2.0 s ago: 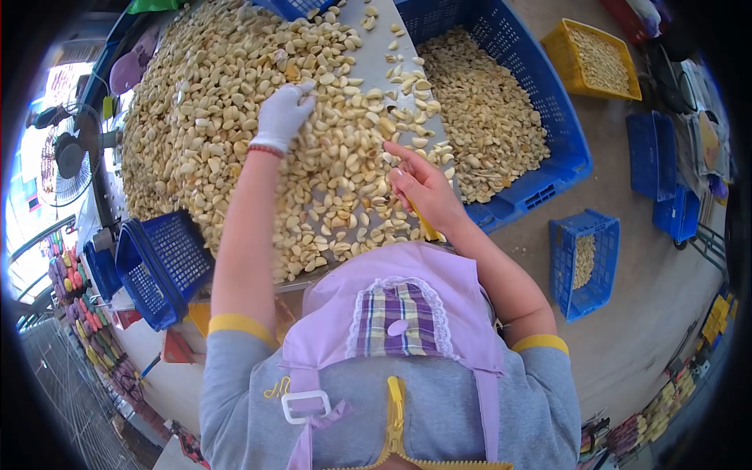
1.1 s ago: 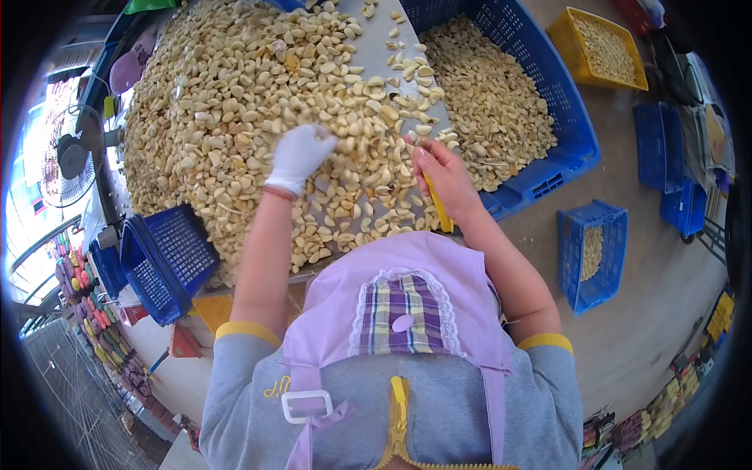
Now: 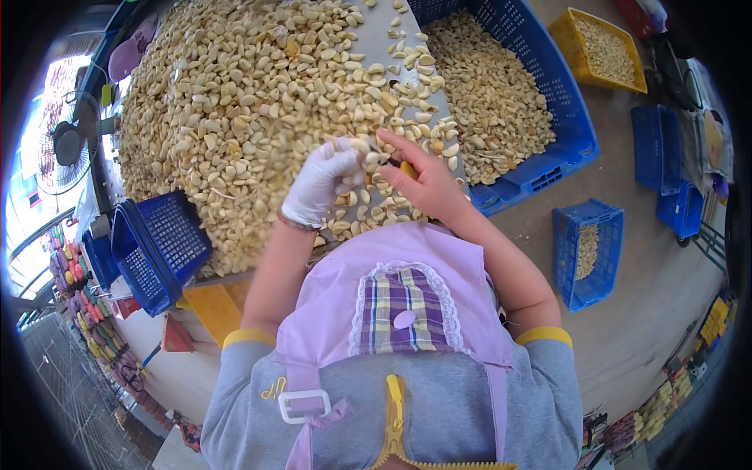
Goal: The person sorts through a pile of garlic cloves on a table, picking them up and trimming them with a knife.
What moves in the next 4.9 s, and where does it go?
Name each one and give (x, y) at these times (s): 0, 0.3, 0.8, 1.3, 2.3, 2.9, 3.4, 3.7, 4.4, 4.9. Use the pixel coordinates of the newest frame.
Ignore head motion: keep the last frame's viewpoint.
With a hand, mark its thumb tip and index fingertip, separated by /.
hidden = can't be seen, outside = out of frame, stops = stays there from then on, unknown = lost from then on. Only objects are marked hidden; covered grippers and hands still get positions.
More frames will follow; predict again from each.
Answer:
yellow-handled knife: (410, 172) (421, 168) (418, 174) (428, 175) (420, 182) (395, 180) (395, 177) (410, 176) (418, 176) (398, 178)
handful of garlic cloves: (358, 153) (293, 181) hidden hidden hidden hidden hidden hidden hidden hidden
handful of garlic cloves: hidden hidden hidden hidden hidden (329, 165) (346, 204) (349, 194) (357, 173) (362, 160)
left hand: (358, 155)/(366, 150) (278, 178)/(285, 174) (134, 219)/(111, 225) (342, 153)/(338, 142) (282, 150)/(287, 150) (323, 172)/(325, 155) (335, 201)/(334, 195) (326, 141)/(324, 135) (344, 157)/(340, 148) (361, 169)/(369, 170)
right hand: (386, 170)/(381, 138) (397, 163)/(393, 138) (401, 151)/(396, 135) (408, 152)/(404, 136) (400, 151)/(390, 133) (372, 186)/(361, 151) (373, 180)/(361, 152) (386, 155)/(380, 138) (399, 145)/(390, 133) (378, 181)/(367, 149)

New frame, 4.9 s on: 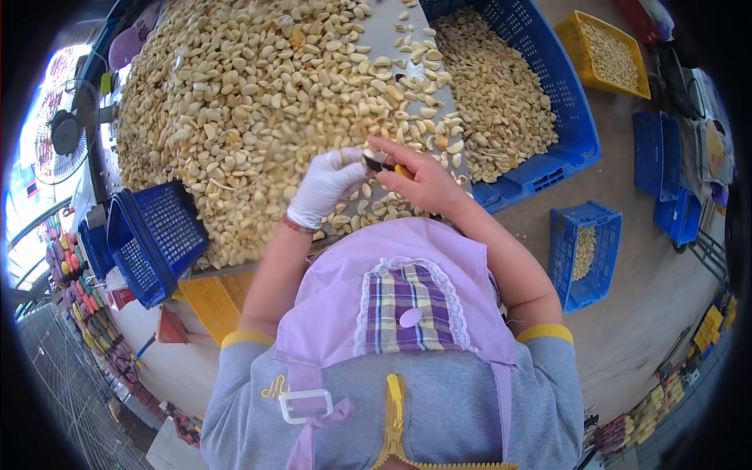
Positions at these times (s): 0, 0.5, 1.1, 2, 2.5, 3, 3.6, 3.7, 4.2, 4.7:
yellow-handled knife: (403, 173) (424, 171) (416, 162) (413, 187) (415, 187) (415, 188) (427, 167) (437, 165) (433, 170) (438, 175)
handful of garlic cloves: (367, 154) (369, 148) (373, 140) (371, 151) (368, 147) (367, 150) (341, 149) (292, 157) hidden hidden
left hand: (365, 163)/(373, 164) (359, 123)/(363, 117) (371, 141)/(371, 136) (360, 153)/(369, 149) (365, 158)/(357, 149) (364, 159)/(356, 156) (333, 154)/(340, 147) (276, 165)/(283, 159) (129, 208)/(116, 204) (311, 182)/(316, 179)
right hand: (382, 175)/(372, 143) (402, 145)/(394, 128) (393, 159)/(387, 125) (391, 162)/(372, 140) (390, 164)/(372, 138) (389, 162)/(371, 142) (415, 130)/(398, 114) (427, 122)/(411, 113) (418, 127)/(407, 128) (422, 129)/(413, 135)

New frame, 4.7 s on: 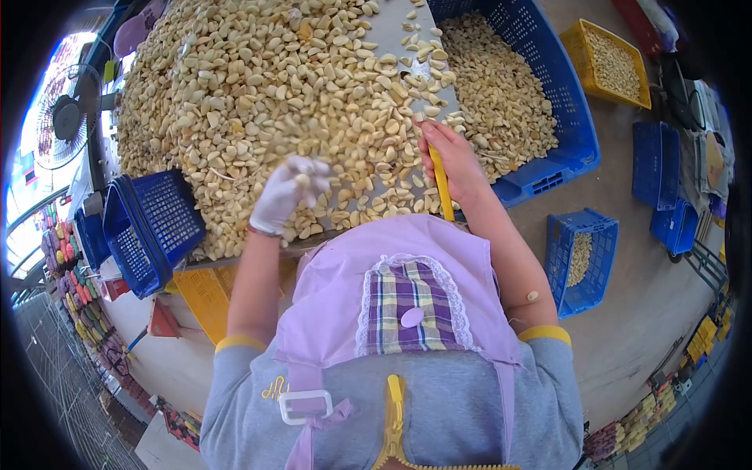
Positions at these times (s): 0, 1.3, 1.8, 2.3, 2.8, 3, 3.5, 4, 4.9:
yellow-handled knife: (439, 172) (431, 169) (424, 172) (437, 163) (501, 156) (476, 156) stops
handful of garlic cloves: (303, 180) (370, 142) (378, 151) hidden hidden hidden hidden hidden hidden
left hand: (313, 173)/(318, 171) (364, 142)/(371, 131) (365, 161)/(368, 146) (402, 109)/(398, 104) (350, 109)/(354, 87) (399, 122)/(400, 104) (417, 88)/(412, 92) (416, 77)/(419, 78) (405, 89)/(402, 81)
right hand: (426, 125)/(416, 132) (413, 138)/(409, 126) (393, 158)/(385, 135) (429, 123)/(418, 112) (514, 114)/(502, 101) (485, 108)/(472, 99) (491, 114)/(476, 107) (491, 116)/(476, 109) (483, 116)/(469, 110)

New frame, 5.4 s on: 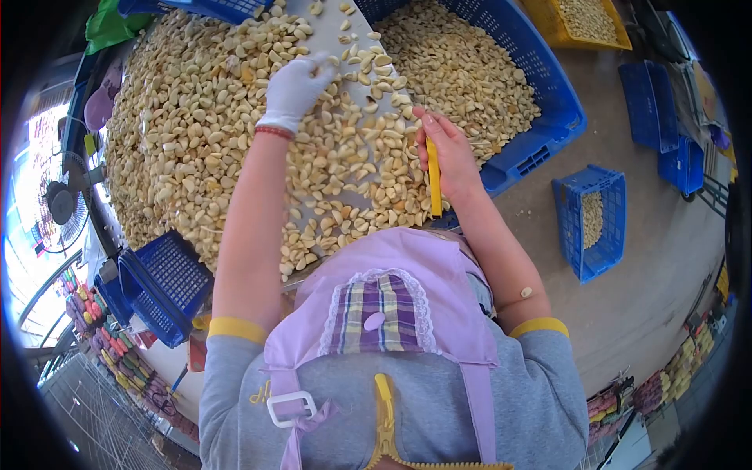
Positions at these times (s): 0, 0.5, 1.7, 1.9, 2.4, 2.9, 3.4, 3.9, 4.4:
yellow-handled knife: (434, 166) (412, 173) (429, 183) (427, 188) (418, 185) (437, 182) (438, 158) (411, 204) (484, 135)
handful of garlic cloves: hidden (336, 125) (311, 203) (260, 220) hidden hidden hidden hidden hidden
left hand: (334, 70)/(322, 64) (350, 128)/(357, 121) (290, 190)/(313, 167) (237, 210)/(245, 198) (111, 308)/(104, 307) (341, 185)/(331, 182) (360, 132)/(363, 124) (262, 134)/(267, 121) (347, 153)/(356, 126)
right hand: (427, 117)/(414, 114) (389, 143)/(383, 118) (404, 145)/(383, 134) (408, 143)/(390, 128) (404, 141)/(398, 126) (422, 136)/(420, 120) (426, 115)/(422, 100) (379, 221)/(362, 193) (463, 130)/(471, 107)

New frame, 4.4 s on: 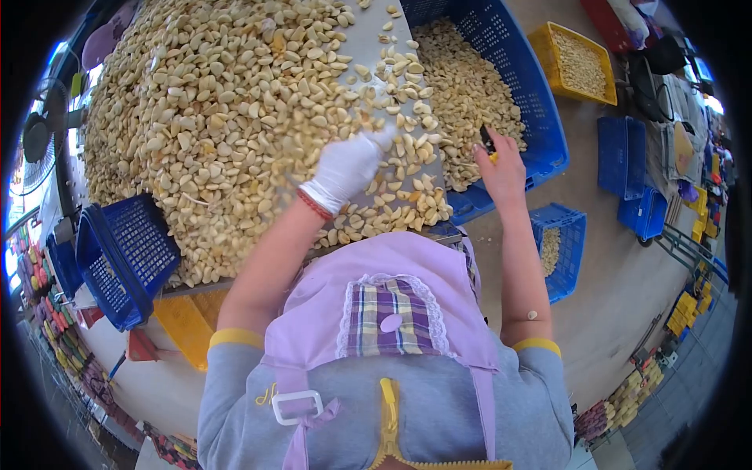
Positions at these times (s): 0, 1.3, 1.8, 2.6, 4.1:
yellow-handled knife: (493, 156) (421, 177) (414, 174) stops
left hand: (366, 146)/(380, 122) (276, 92)/(283, 82) (319, 97)/(324, 90) (332, 100)/(337, 92) (318, 101)/(315, 101)
right hand: (477, 148)/(487, 130) (395, 153)/(392, 143) (391, 147)/(386, 129) (399, 136)/(385, 125) (398, 139)/(384, 124)

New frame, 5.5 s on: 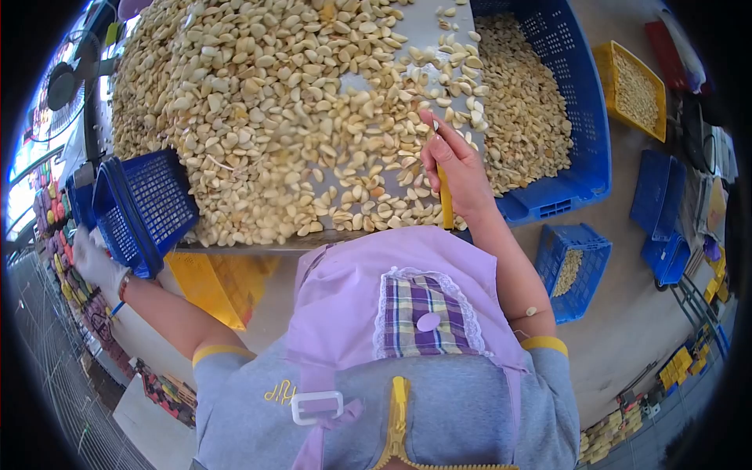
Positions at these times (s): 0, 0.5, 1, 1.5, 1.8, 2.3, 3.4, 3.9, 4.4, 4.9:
yellow-handled knife: (443, 181) (445, 186) (445, 188) (449, 187) (442, 183) (445, 184) (434, 189) (433, 190) (463, 185) (440, 170)
handful of garlic cloves: hidden hidden hidden hidden hidden hidden (371, 119) (364, 144) (390, 136) (413, 130)
left hand: (83, 224)/(86, 225) (332, 130)/(327, 115) (357, 92)/(359, 88) (336, 118)/(336, 114) (363, 114)/(358, 108) (335, 96)/(338, 95) (373, 124)/(373, 112) (360, 141)/(371, 135) (405, 101)/(404, 92) (405, 133)/(405, 125)
right hand: (433, 139)/(420, 117) (433, 144)/(420, 128) (434, 143)/(420, 130) (439, 142)/(426, 131) (433, 140)/(419, 131) (437, 138)/(423, 130) (416, 155)/(411, 128) (417, 153)/(411, 125) (464, 136)/(453, 120) (415, 164)/(419, 121)

